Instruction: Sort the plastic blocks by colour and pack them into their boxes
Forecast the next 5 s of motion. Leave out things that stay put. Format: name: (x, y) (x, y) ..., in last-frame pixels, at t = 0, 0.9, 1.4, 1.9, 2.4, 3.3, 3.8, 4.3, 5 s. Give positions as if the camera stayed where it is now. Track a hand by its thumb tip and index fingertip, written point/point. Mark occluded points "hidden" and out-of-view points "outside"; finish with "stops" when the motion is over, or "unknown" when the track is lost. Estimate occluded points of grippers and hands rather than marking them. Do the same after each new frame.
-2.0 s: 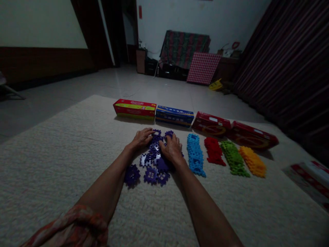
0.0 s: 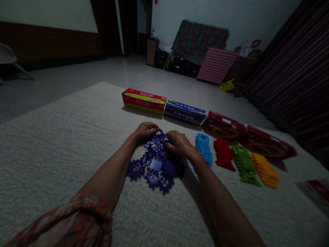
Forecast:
purple toothed square block: hidden (167, 141) (165, 146) (179, 136) (179, 137) (183, 137) (183, 137) (183, 137) hidden
purple open frame block: (159, 132) (159, 132) (159, 132) (159, 132) (159, 132) (159, 133) (162, 136) (187, 130) (183, 135)
left hand: (156, 130)/(158, 130) (157, 129)/(157, 127) (157, 129)/(158, 127) (156, 129)/(157, 128) (156, 130)/(157, 128) (154, 128)/(158, 123) stops
right hand: (169, 143)/(166, 134) (168, 141)/(165, 130) (166, 150)/(158, 141) (182, 139)/(178, 133) (182, 142)/(177, 135) (165, 139)/(156, 131) (164, 140)/(158, 130) (186, 135)/(183, 126) (178, 145)/(174, 137)

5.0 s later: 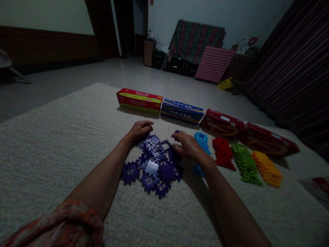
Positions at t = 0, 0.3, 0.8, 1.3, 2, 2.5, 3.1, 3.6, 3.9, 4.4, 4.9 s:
purple solid square block: (174, 155) hidden hidden hidden (170, 147) (170, 149) (183, 134) stops
right hand: (176, 144)/(171, 137) (168, 152)/(164, 145) (166, 152)/(163, 143) (174, 148)/(167, 138) (167, 148)/(162, 140) (172, 157)/(163, 148) (185, 138)/(180, 129) (178, 140)/(172, 131) (168, 153)/(157, 144) (165, 150)/(159, 147) (172, 150)/(166, 141)

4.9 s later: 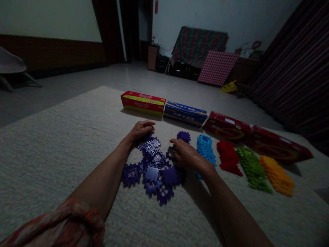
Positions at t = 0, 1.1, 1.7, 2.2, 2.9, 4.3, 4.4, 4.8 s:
purple open frame block: (172, 152) (184, 135) (184, 136) (184, 136) (184, 136) (184, 136) (184, 136) hidden
purple toothed square block: hidden hidden hidden hidden (164, 158) (168, 149) (169, 149) (180, 139)
right hand: (175, 152)/(169, 143) (186, 139)/(180, 129) (166, 153)/(165, 156) (170, 151)/(166, 149) (163, 152)/(162, 154) (172, 155)/(166, 147) (172, 155)/(167, 143) (181, 144)/(177, 134)

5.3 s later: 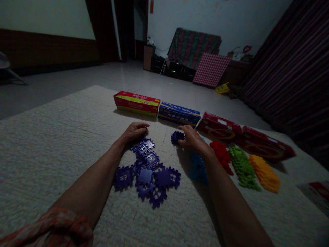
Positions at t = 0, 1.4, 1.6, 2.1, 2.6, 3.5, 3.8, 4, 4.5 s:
left hand: (148, 131)/(149, 127) (147, 131)/(149, 127) (147, 131)/(150, 127) (147, 132)/(150, 127) (147, 131)/(150, 127) (145, 138)/(149, 133) (148, 146)/(152, 142) (148, 149)/(154, 145) (150, 152)/(157, 147)
right hand: (180, 140)/(176, 129) (180, 142)/(176, 131) (179, 141)/(176, 131) (178, 140)/(175, 130) (177, 144)/(171, 129) (158, 172)/(158, 161) (159, 171)/(158, 162) (161, 171)/(160, 162) (161, 170)/(160, 159)

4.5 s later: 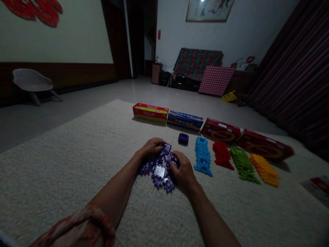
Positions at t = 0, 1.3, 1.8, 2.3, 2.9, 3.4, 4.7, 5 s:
pile of purple plastic blocks: (160, 168) (160, 175) stops
purple solid square block: hidden hidden hidden hidden (174, 167) (174, 168) (177, 156) (176, 158)
left hand: (162, 149)/(167, 146) (161, 145)/(165, 143) (162, 147)/(167, 145) (163, 146)/(166, 143) (162, 145)/(165, 143) (160, 143)/(164, 140) stops
right hand: (172, 162)/(171, 154) (173, 160)/(171, 153) (172, 161)/(170, 155) (174, 159)/(171, 153) (170, 167)/(169, 155) (171, 172)/(169, 155) (176, 159)/(175, 148) (174, 160)/(172, 152)

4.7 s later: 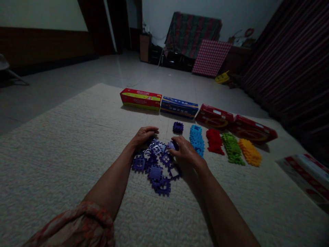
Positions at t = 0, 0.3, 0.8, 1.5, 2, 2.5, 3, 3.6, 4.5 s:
purple solid square block: (172, 146) (172, 149) (177, 141) (176, 141) (177, 131) (176, 130) (177, 130) (177, 130) hidden
purple toothed square block: hidden hidden hidden hidden (162, 147) (162, 147) (160, 147) (165, 141) (171, 135)
right hand: (171, 149)/(170, 139) (169, 151)/(168, 143) (174, 145)/(173, 137) (176, 145)/(175, 140) (179, 136)/(176, 126) (179, 136)/(176, 126) (165, 145)/(165, 143) (169, 140)/(169, 141) (171, 141)/(170, 131)

